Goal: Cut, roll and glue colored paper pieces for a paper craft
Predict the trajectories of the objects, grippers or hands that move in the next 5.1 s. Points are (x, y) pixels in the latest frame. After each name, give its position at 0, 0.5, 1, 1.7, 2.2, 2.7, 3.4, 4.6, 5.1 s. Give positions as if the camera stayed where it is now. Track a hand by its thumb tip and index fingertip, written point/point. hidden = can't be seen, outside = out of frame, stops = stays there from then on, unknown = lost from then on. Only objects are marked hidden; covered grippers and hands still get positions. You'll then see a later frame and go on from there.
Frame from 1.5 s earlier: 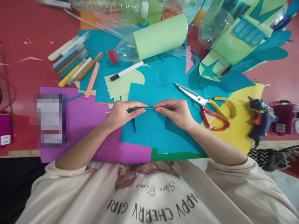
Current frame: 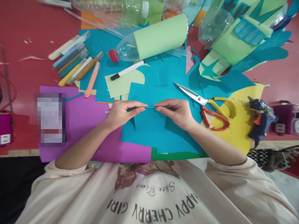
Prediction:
right hand: (154, 109)/(151, 109) (153, 111)/(151, 109) (152, 113)/(149, 112) (154, 111)/(148, 107) (151, 111)/(151, 115) stops

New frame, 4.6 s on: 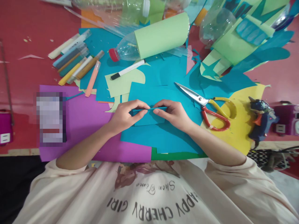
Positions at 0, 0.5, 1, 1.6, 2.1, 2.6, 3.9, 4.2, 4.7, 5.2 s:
small teal paper piece: (150, 115) (151, 114) (151, 113) (157, 110) (157, 115) (156, 113) stops
left hand: (145, 111)/(148, 110) (147, 109)/(151, 109) (146, 110)/(149, 109) (154, 119)/(159, 118) (155, 139)/(156, 95) (155, 134)/(154, 94) (154, 133)/(151, 96) (153, 131)/(151, 95) (154, 126)/(157, 100) (154, 129)/(155, 98)
right hand: (151, 110)/(151, 113) (150, 110)/(152, 113) (153, 108)/(153, 109) (153, 108)/(167, 114) (150, 114)/(148, 117) (154, 108)/(167, 117) (149, 113)/(160, 120) (153, 108)/(165, 119) (146, 116)/(166, 118) (146, 117)/(163, 119)

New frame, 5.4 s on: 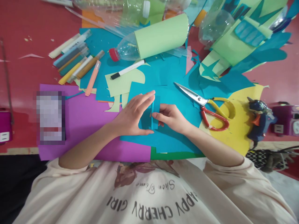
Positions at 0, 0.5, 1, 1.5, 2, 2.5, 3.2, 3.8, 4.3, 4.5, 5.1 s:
small teal paper piece: (154, 113) (153, 111) (153, 112) (152, 111) (147, 111) (144, 108) stops
dark blue hot glue gun: (260, 117) (260, 117) (260, 117) (260, 117) (260, 117) (262, 117) (203, 100) (184, 97) (180, 100) stops
left hand: (154, 131)/(154, 97) (153, 131)/(150, 94) (152, 125)/(157, 98) (153, 111)/(151, 109) (150, 110)/(145, 112) (149, 107)/(143, 108) (151, 109)/(142, 109) (150, 107)/(141, 109) (148, 108)/(142, 110) stops
right hand: (147, 116)/(159, 119) (149, 111)/(160, 120) (148, 114)/(162, 120) (148, 114)/(158, 120) (149, 116)/(158, 123) (248, 123)/(266, 130) (199, 116)/(191, 109) (174, 110)/(178, 110) (172, 111)/(177, 110) (172, 111)/(177, 110) (172, 112)/(176, 113)

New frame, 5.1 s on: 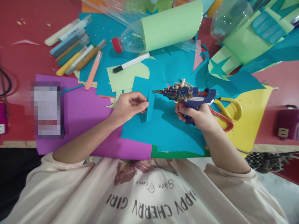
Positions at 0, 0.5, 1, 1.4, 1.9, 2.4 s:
small teal paper piece: (149, 106) (149, 105) (148, 102) (147, 100) (144, 97) (142, 94)
dark blue hot glue gun: (189, 98) (187, 100) (186, 102) (185, 103) (184, 105) (182, 106)
left hand: (151, 105)/(145, 107) (153, 103)/(143, 106) (150, 101)/(143, 103) (148, 100)/(142, 101) (146, 96)/(138, 98) (143, 91)/(135, 96)
right hand: (177, 110)/(181, 112) (176, 112)/(179, 113) (177, 114)/(178, 114) (176, 115)/(177, 115) (175, 116)/(176, 116) (175, 118)/(176, 117)

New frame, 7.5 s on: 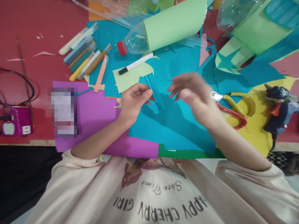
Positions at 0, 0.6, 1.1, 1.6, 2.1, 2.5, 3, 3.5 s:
small teal paper piece: (154, 93) (159, 95) (160, 97) (159, 99) (160, 101) (160, 101) (161, 100) (161, 99)
left hand: (157, 89)/(149, 95) (160, 98)/(152, 97) (158, 100)/(154, 100) (157, 100)/(155, 102) (157, 105)/(161, 88) (158, 104)/(160, 87) (158, 102)/(157, 102) (157, 100)/(156, 102)
right hand: (170, 93)/(166, 86) (163, 100)/(166, 99) (164, 101)/(165, 101) (162, 103)/(164, 102) (161, 103)/(163, 104) (161, 104)/(161, 103) (163, 102)/(165, 103) (163, 100)/(165, 100)

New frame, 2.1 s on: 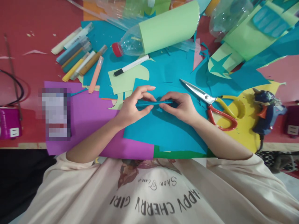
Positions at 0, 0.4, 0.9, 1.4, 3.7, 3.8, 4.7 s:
left hand: (153, 107)/(156, 90) (153, 107)/(155, 90) (154, 104)/(152, 105) (152, 103)/(151, 104) (151, 103)/(152, 89) (152, 103)/(153, 90) (157, 107)/(157, 102)

